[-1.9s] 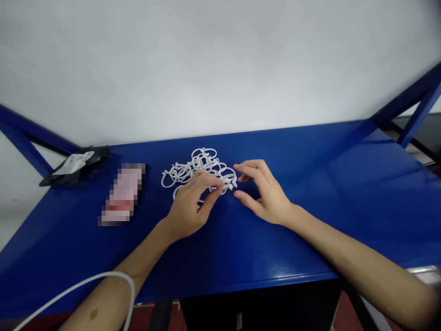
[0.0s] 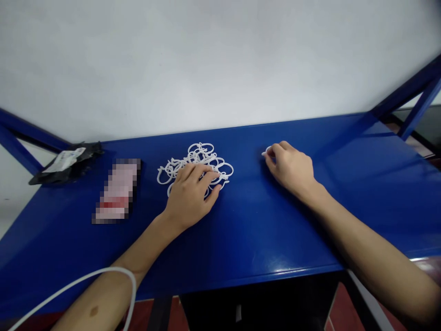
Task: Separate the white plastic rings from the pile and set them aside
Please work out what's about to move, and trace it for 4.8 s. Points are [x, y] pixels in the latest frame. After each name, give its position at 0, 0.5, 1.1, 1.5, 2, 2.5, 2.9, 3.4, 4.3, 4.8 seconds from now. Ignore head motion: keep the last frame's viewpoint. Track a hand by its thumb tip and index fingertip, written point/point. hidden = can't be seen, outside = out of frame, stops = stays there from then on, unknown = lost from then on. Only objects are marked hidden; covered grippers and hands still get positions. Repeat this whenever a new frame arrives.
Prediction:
white plastic ring: [269, 152] [281, 156] stops
white plastic ring: hidden hidden [227, 179] [231, 183] [232, 184] [233, 187] [232, 185] [226, 185] stops
left hand: [218, 183]/[219, 176] [217, 183]/[218, 185] [217, 182]/[218, 183] [219, 185]/[222, 186] [220, 187]/[224, 188] [218, 190]/[224, 190] [219, 189]/[224, 189] [211, 179]/[216, 179] [233, 198]/[228, 175] [235, 199]/[229, 178]
right hand: [266, 153]/[270, 155] [247, 167]/[248, 159] [233, 189]/[231, 179] [232, 191]/[232, 186] [229, 197]/[231, 189] [229, 201]/[231, 195] [230, 196]/[232, 194] [231, 194]/[231, 189] [235, 191]/[232, 185] [239, 189]/[231, 186]

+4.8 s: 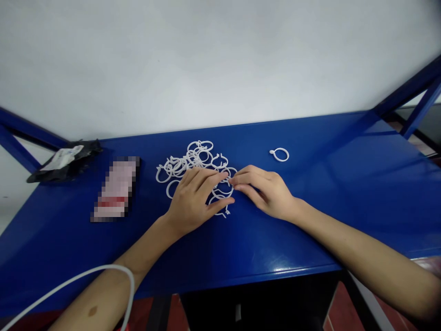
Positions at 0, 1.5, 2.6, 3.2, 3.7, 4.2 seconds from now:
white plastic ring: [225, 187] [275, 143] [269, 152] stops
left hand: [234, 198]/[228, 176] [219, 189]/[225, 186] [225, 192]/[231, 185] [198, 165]/[181, 139] [175, 150]/[158, 135] [236, 201]/[231, 176]
right hand: [238, 188]/[230, 185] [285, 136]/[283, 138] [230, 204]/[226, 180] [230, 203]/[229, 185] [233, 197]/[233, 182] [231, 199]/[230, 184]

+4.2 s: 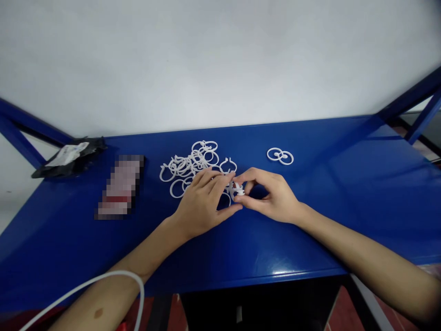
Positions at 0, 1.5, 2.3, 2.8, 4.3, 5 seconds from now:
white plastic ring: [237, 189] [231, 190] [228, 197] [229, 193] [282, 153] [286, 153]
left hand: [241, 202]/[236, 177] [237, 200]/[237, 174] [233, 193]/[236, 182] [240, 201]/[234, 176] [226, 185]/[229, 180] [225, 187]/[235, 191]
right hand: [236, 199]/[236, 185] [251, 185]/[242, 189] [243, 187]/[237, 188] [242, 188]/[237, 184] [292, 146]/[295, 148] [246, 179]/[240, 177]

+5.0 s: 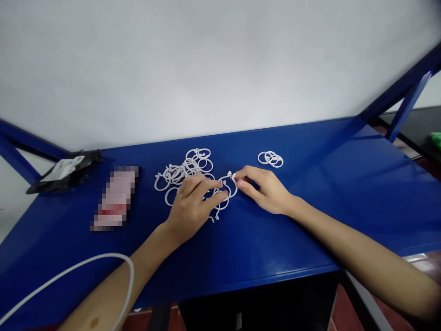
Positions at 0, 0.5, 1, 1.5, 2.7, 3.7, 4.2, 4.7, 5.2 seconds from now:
white plastic ring: [276, 161] [276, 161] [276, 161] [283, 158] [280, 156] [287, 157] stops
white plastic ring: [265, 158] [265, 158] [265, 158] [265, 158] [265, 158] [279, 148] [283, 148] [287, 147] [283, 152]
white plastic ring: [271, 157] [271, 157] [274, 154] [294, 158] [276, 175] stops
right hand: [236, 184]/[232, 182] [235, 181]/[229, 176] [265, 160]/[265, 148] [282, 165]/[280, 152] [279, 162]/[280, 146] [278, 157]/[270, 147] [282, 159]/[272, 147] [281, 139]/[282, 144] [276, 146]/[279, 149]

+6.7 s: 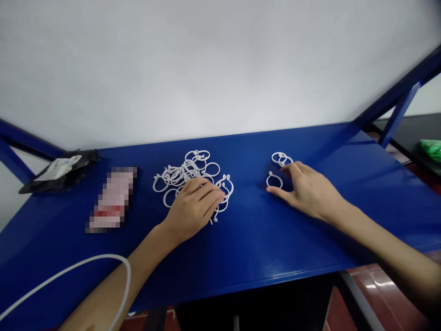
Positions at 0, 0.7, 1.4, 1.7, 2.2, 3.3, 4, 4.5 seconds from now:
white plastic ring: [274, 181] [280, 161] [277, 164] stops
white plastic ring: [225, 188] [225, 188] [225, 188] [232, 192] [238, 203] [240, 206] [272, 160] [269, 161]
left hand: [221, 197]/[225, 196] [221, 197]/[225, 196] [224, 199]/[230, 200] [226, 204]/[235, 204] [235, 207]/[234, 197] [234, 206]/[241, 205] [219, 194]/[217, 188] [216, 191]/[214, 195]
right hand: [270, 186]/[280, 172] [275, 165]/[282, 156] [249, 186]/[247, 180] [236, 189]/[234, 190] [243, 199]/[242, 202] [243, 210]/[240, 211] [275, 164]/[272, 163] [276, 161]/[274, 158]

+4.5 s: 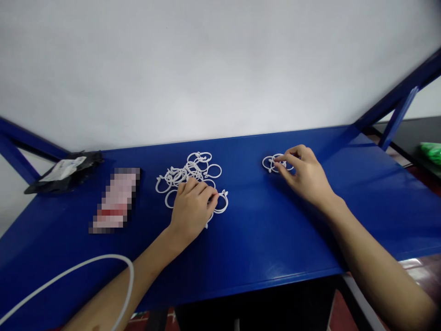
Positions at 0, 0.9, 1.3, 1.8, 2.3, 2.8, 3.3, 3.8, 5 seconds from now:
white plastic ring: [220, 202] [231, 197] [237, 196] [241, 214] [242, 200] [236, 212] [262, 180] [268, 166] [265, 168]
left hand: [217, 193]/[216, 196] [223, 194]/[227, 187] [219, 191]/[223, 186] [219, 193]/[225, 191] [229, 199]/[230, 191] [230, 207]/[236, 211] [221, 193]/[222, 182] [215, 192]/[212, 188] [227, 198]/[228, 196]
right hand: [277, 163]/[274, 160] [236, 202]/[237, 198] [243, 195]/[241, 194] [245, 209]/[239, 207] [245, 199]/[245, 200] [245, 214]/[237, 218] [260, 173]/[258, 173] [266, 160]/[266, 159] [238, 199]/[238, 197]

